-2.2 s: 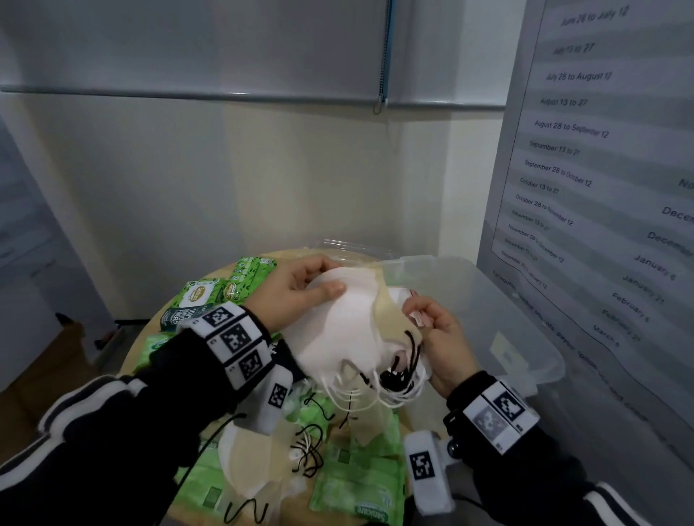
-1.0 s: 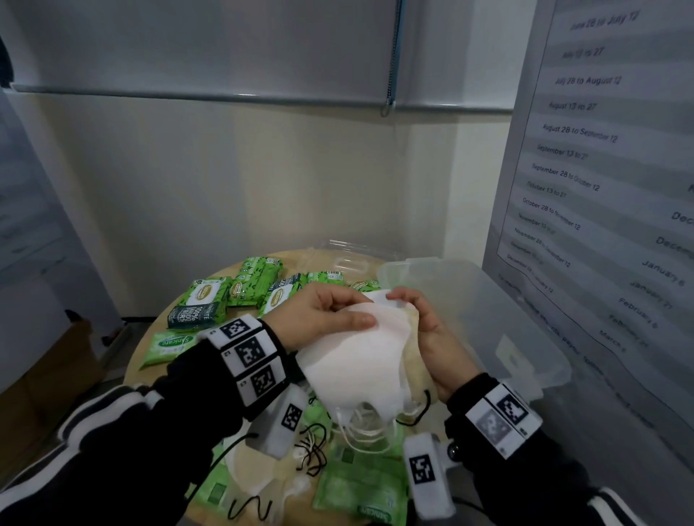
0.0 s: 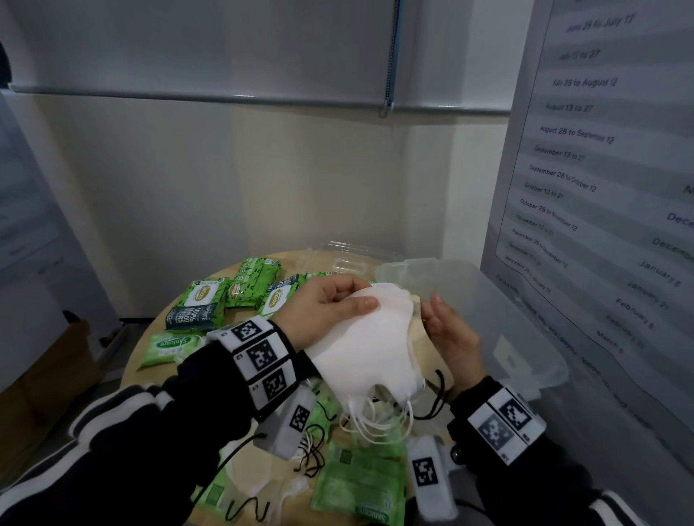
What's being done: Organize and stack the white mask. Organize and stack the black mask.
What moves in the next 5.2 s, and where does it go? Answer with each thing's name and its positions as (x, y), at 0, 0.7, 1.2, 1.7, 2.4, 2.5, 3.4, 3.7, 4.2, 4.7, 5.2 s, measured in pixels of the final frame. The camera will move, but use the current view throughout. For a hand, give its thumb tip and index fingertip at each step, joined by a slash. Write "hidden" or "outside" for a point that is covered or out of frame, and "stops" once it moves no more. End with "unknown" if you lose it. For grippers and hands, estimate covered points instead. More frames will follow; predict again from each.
stack of face masks: (369, 347) (359, 357) (360, 345) (358, 344) (324, 320) (341, 315) (396, 330) (403, 324) (398, 325) (386, 340) (388, 337)
beige mask: (427, 352) (419, 384) (408, 352) (408, 351) (367, 352) (343, 348) (394, 326) (398, 324) (395, 308) (375, 347) hidden
black mask: hidden hidden hidden hidden hidden hidden (340, 311) (319, 287) (355, 342) (327, 366) (374, 338)
left hand: (373, 301)/(374, 301) (379, 312)/(376, 310) (366, 300)/(358, 300) (374, 306)/(358, 312) (336, 289)/(329, 287) (351, 305)/(346, 297) (335, 301)/(336, 302) (304, 260)/(293, 265) (362, 316)/(367, 298) (357, 309)/(362, 309) (385, 313)/(380, 264)
right hand: (417, 298)/(383, 296) (388, 344)/(366, 321) (394, 336)/(372, 321) (392, 329)/(379, 322) (384, 321)/(392, 295) (360, 325)/(371, 290) (408, 304)/(398, 307) (422, 304)/(416, 297) (388, 314)/(381, 294) (381, 327)/(382, 303) (397, 304)/(384, 292)

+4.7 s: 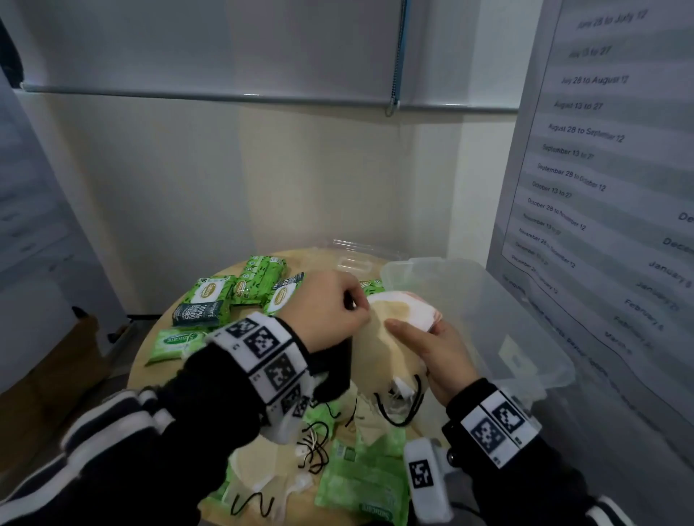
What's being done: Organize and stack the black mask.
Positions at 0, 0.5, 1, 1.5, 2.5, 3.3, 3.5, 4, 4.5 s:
stack of face masks: (393, 338) (394, 336) (385, 333) (416, 334) (402, 346) (388, 354) (394, 344) (388, 341) (397, 339)
black mask: (334, 363) (381, 336) (377, 333) (410, 333) (397, 343) (385, 349) (400, 315) hidden hidden
bunch of black masks: hidden hidden hidden (303, 356) (297, 309) (359, 267) (382, 348) (378, 344) (357, 315)
white mask: hidden hidden hidden hidden (297, 356) (339, 319) hidden hidden hidden
left hand: (364, 306)/(369, 307) (392, 311)/(387, 262) (382, 304)/(377, 296) (298, 379)/(286, 349) (284, 314)/(279, 310) (335, 289)/(343, 270) (350, 349)/(367, 341) (374, 337)/(367, 308) (325, 296)/(332, 288)
right hand: (387, 325)/(388, 301) (404, 302)/(391, 290) (375, 329)/(375, 295) (415, 326)/(415, 308) (403, 335)/(400, 320) (397, 341)/(386, 333) (403, 322)/(383, 315) (403, 313)/(385, 302) (410, 316)/(398, 302)

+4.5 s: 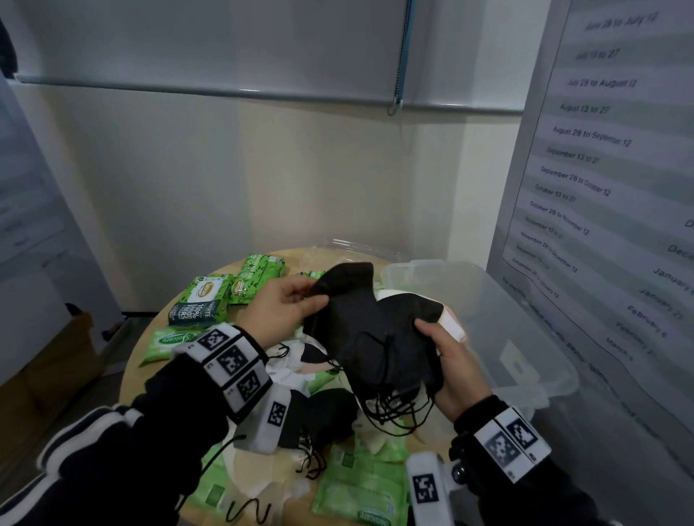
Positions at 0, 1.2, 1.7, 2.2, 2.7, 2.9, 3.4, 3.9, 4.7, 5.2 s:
stack of face masks: (399, 345) (387, 349) (383, 345) (383, 351) (383, 351) (381, 351) (378, 335) (380, 348) (398, 352) (380, 360)
bunch of black masks: (358, 320) (373, 351) (372, 347) (374, 354) (373, 357) (368, 357) (359, 331) (375, 344) (323, 293) (369, 360)
left hand: (326, 300)/(333, 291) (371, 321)/(364, 321) (367, 314)/(367, 302) (370, 331)/(368, 310) (367, 323)/(371, 310) (362, 319)/(365, 310) (346, 301)/(347, 294) (369, 314)/(368, 304) (314, 250)/(317, 245) (374, 321)/(378, 314)
right hand: (413, 322)/(400, 306) (405, 321)/(391, 306) (392, 322)/(388, 303) (402, 331)/(391, 308) (406, 318)/(395, 303) (416, 321)/(396, 302) (411, 322)/(420, 285) (398, 331)/(387, 322) (418, 323)/(394, 315) (410, 333)/(382, 317)

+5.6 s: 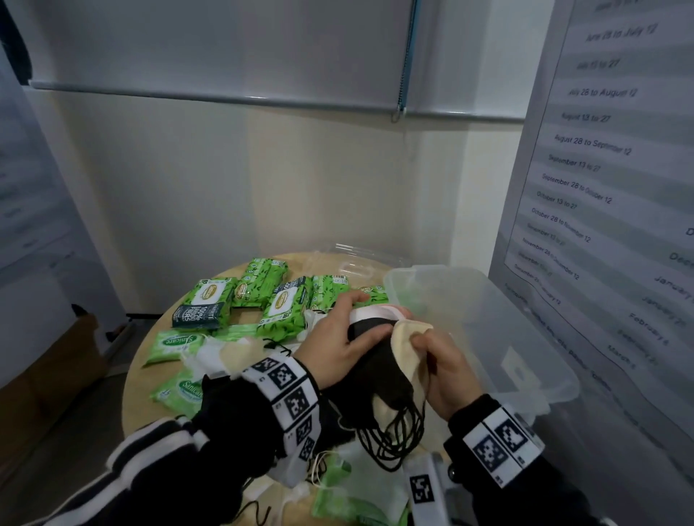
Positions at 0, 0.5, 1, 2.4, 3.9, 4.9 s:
stack of face masks: (374, 367) (329, 340) (364, 345) (393, 341) (403, 356) (371, 362)
beige mask: (408, 363) (429, 330) (366, 350) (391, 344) (400, 359) hidden
bunch of black masks: (367, 371) (327, 349) hidden hidden hidden hidden
black mask: (328, 422) (328, 422) (328, 422) (328, 422) (329, 402) (339, 352)
left hand: (387, 324)/(371, 297) (349, 312)/(338, 307) (365, 301)/(366, 316) (335, 373)/(336, 311) (331, 407)/(325, 401) (355, 325)/(359, 333)
right hand: (410, 342)/(383, 331) (452, 312)/(442, 310) (382, 320)/(388, 329) (393, 326)/(397, 306) (419, 349)/(394, 336) (393, 337)/(379, 342)

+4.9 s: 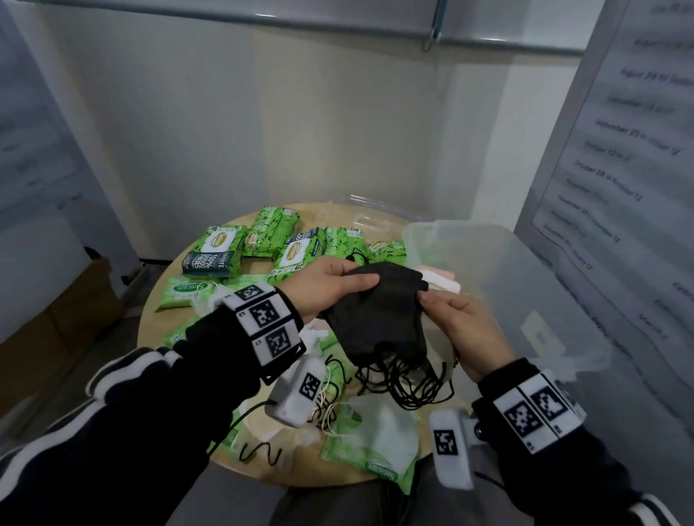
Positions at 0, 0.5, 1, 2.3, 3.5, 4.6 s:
stack of face masks: (390, 320) (389, 324) (383, 334) (371, 344) (389, 334) (386, 333)
black mask: (377, 314) (374, 313) (366, 313) (377, 316) (397, 325) hidden
bunch of black masks: (348, 285) (348, 285) (348, 285) (364, 298) (347, 244) (387, 288)
white mask: (289, 329) (289, 329) (289, 329) hidden (303, 337) (317, 377)
left hand: (375, 280)/(378, 288) (349, 276)/(338, 280) (246, 328)/(235, 337) (359, 302)/(368, 286) (336, 223)/(322, 233) (381, 303)/(389, 255)
right hand: (416, 294)/(401, 299) (398, 298)/(392, 299) (391, 311)/(384, 312) (378, 323)/(375, 323) (402, 310)/(397, 311) (397, 306)/(387, 299)

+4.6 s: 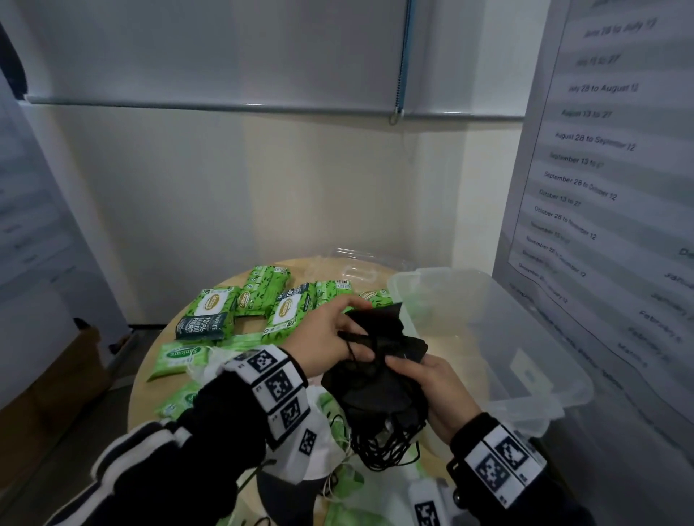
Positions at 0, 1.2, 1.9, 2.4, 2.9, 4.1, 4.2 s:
stack of face masks: (377, 385) (391, 368) (391, 383) (386, 363) (376, 361) (395, 373) (395, 371)
bunch of black masks: (374, 342) (327, 327) (391, 332) (323, 300) (309, 301) (385, 365) (385, 365)
left hand: (370, 356)/(374, 311) (320, 291)/(314, 300) (381, 335)/(398, 334) (331, 281)/(325, 281) (306, 291)/(323, 291) (387, 346)/(393, 328) (386, 343)/(390, 326)
right hand: (385, 358)/(375, 352) (406, 348)/(394, 340) (395, 349)/(383, 344) (404, 353)/(394, 346) (394, 354)/(385, 343) (412, 337)/(393, 343) (425, 325)/(394, 327)

